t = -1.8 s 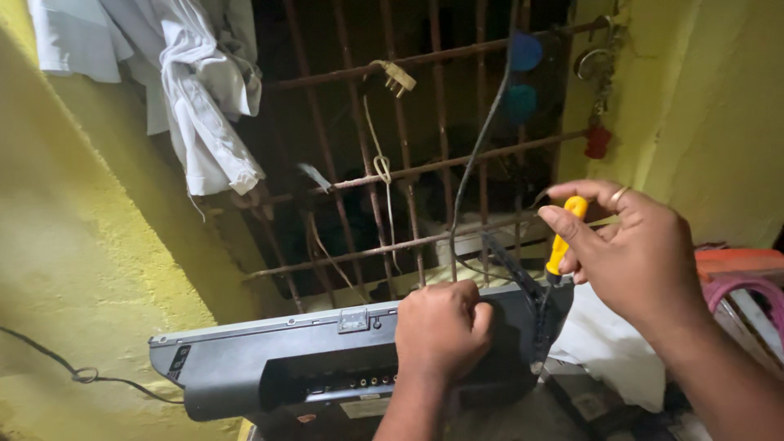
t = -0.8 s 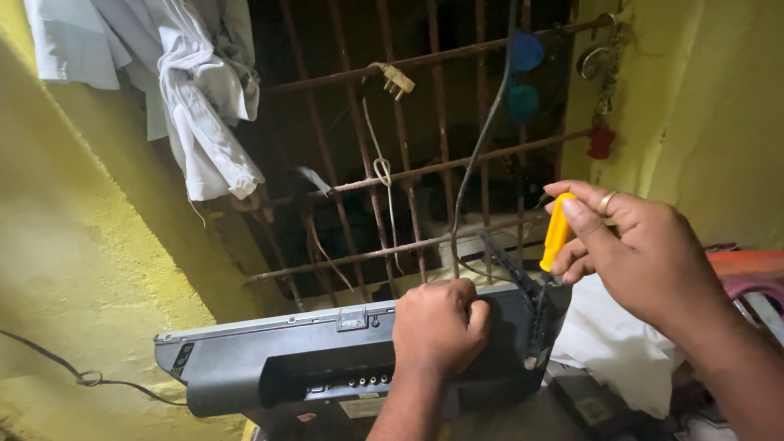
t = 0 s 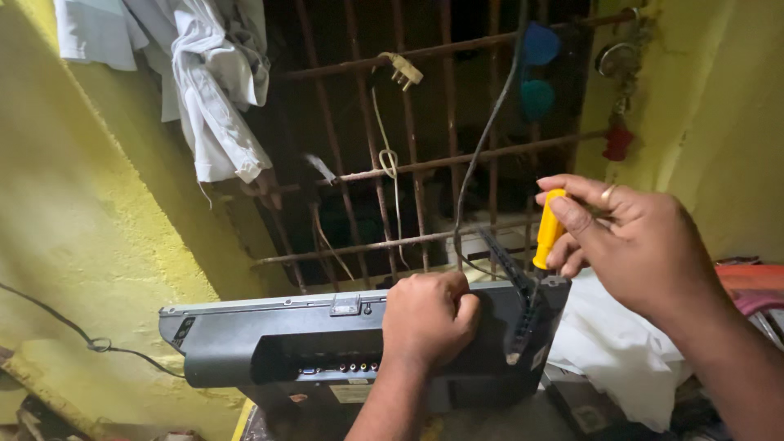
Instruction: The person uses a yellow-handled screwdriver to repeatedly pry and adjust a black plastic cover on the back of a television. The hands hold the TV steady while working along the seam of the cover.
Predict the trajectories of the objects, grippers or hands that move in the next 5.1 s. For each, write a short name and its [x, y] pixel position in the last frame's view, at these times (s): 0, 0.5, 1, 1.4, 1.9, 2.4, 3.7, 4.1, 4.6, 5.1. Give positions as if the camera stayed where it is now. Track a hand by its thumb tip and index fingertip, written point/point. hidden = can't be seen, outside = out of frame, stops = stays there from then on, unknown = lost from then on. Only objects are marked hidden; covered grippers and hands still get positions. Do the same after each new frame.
right hand: [558, 206]/[546, 191] [557, 207]/[549, 192] [531, 210]/[548, 184] [536, 203]/[522, 187] [528, 213]/[537, 195] [533, 208]/[554, 198] [539, 206]/[543, 205] [552, 201]/[545, 196] [525, 206]/[544, 202] [542, 201]/[539, 197]

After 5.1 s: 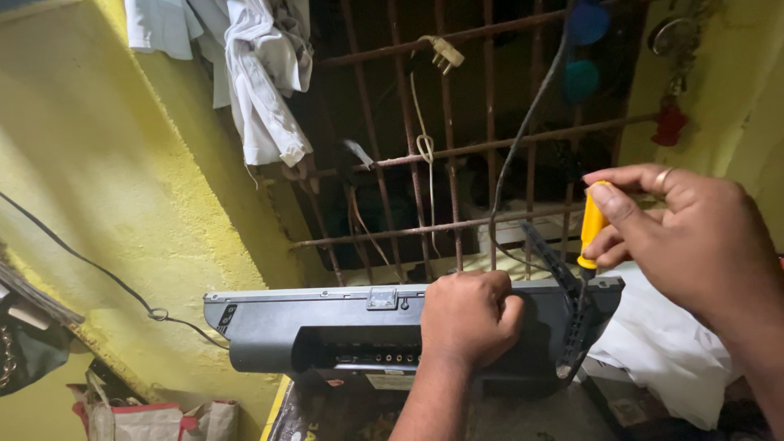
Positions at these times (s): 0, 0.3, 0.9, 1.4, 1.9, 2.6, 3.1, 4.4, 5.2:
right hand: [599, 195]/[594, 191] [587, 202]/[604, 186] [583, 199]/[599, 199] [612, 191]/[592, 181] [595, 211]/[607, 192] [567, 206]/[582, 166] [589, 209]/[591, 198] [590, 207]/[589, 193] [615, 192]/[595, 188]

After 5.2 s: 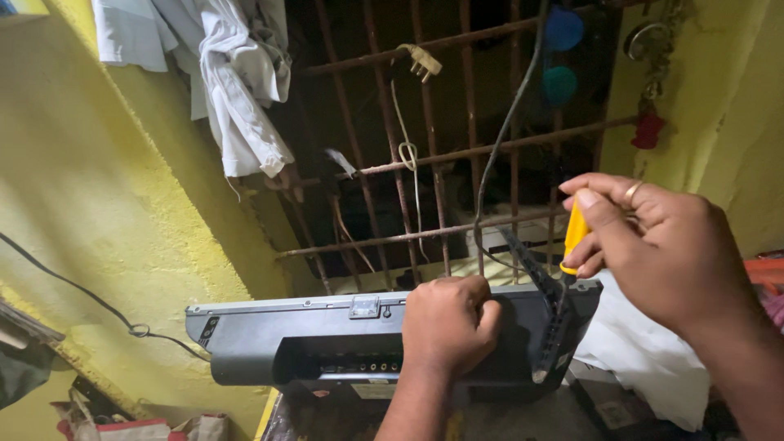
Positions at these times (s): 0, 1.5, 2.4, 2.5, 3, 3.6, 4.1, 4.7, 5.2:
right hand: [585, 198]/[567, 194] [559, 210]/[566, 204] [584, 196]/[565, 192] [578, 201]/[560, 193] [572, 220]/[576, 203] [549, 216]/[564, 191] [572, 212]/[572, 196] [579, 201]/[558, 190] [570, 216]/[576, 200]

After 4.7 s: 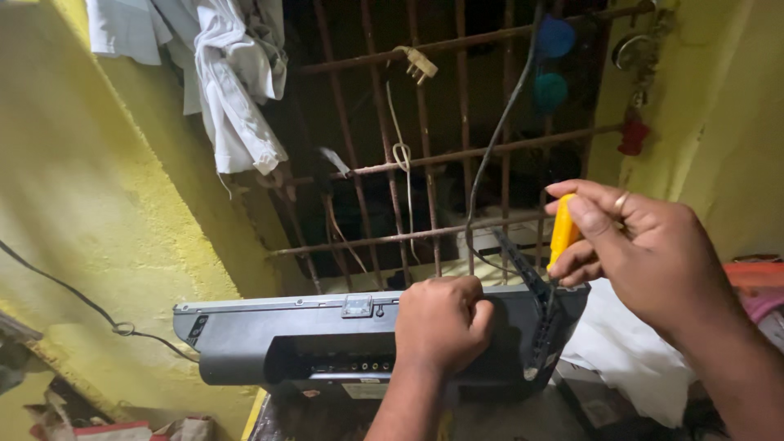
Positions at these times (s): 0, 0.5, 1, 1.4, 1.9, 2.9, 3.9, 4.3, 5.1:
right hand: [574, 202]/[553, 190] [564, 217]/[570, 202] [553, 215]/[572, 201] [581, 214]/[567, 189] [548, 217]/[570, 193] [562, 214]/[551, 197] [550, 214]/[579, 201] [578, 202]/[565, 184] [567, 215]/[569, 197]

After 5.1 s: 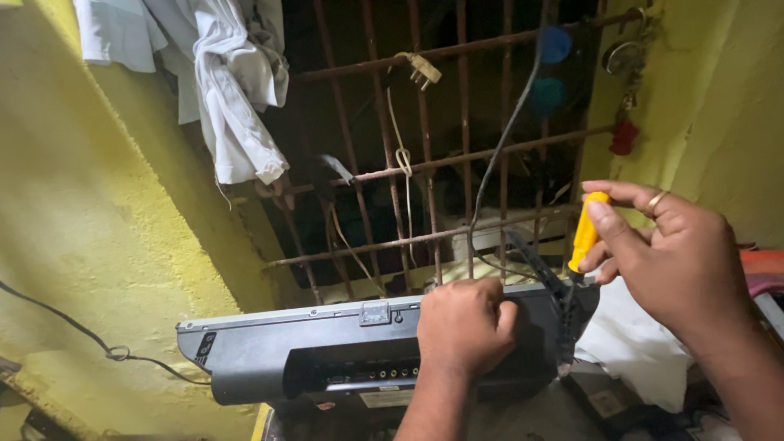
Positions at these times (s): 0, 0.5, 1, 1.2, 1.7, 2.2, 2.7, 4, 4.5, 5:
right hand: [590, 212]/[587, 195] [576, 218]/[582, 196] [573, 210]/[592, 201] [577, 215]/[583, 200] [584, 215]/[588, 200] [607, 200]/[581, 196] [584, 215]/[587, 196] [581, 212]/[589, 201] [599, 206]/[582, 194] [562, 213]/[578, 191]

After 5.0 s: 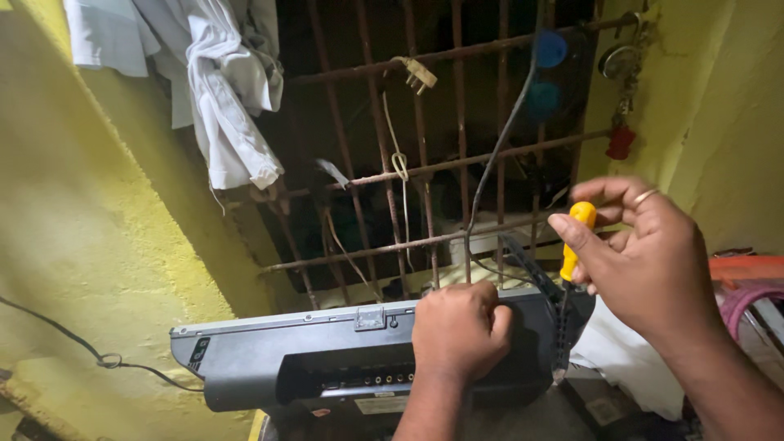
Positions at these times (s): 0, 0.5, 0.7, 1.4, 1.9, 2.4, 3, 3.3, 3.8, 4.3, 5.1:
right hand: [557, 219]/[573, 197] [578, 219]/[578, 214] [571, 215]/[597, 202] [573, 216]/[600, 212] [593, 216]/[582, 202] [568, 227]/[582, 201] [568, 225]/[582, 209] [588, 226]/[585, 207] [583, 215]/[599, 209] [586, 213]/[577, 196] [573, 218]/[557, 208]

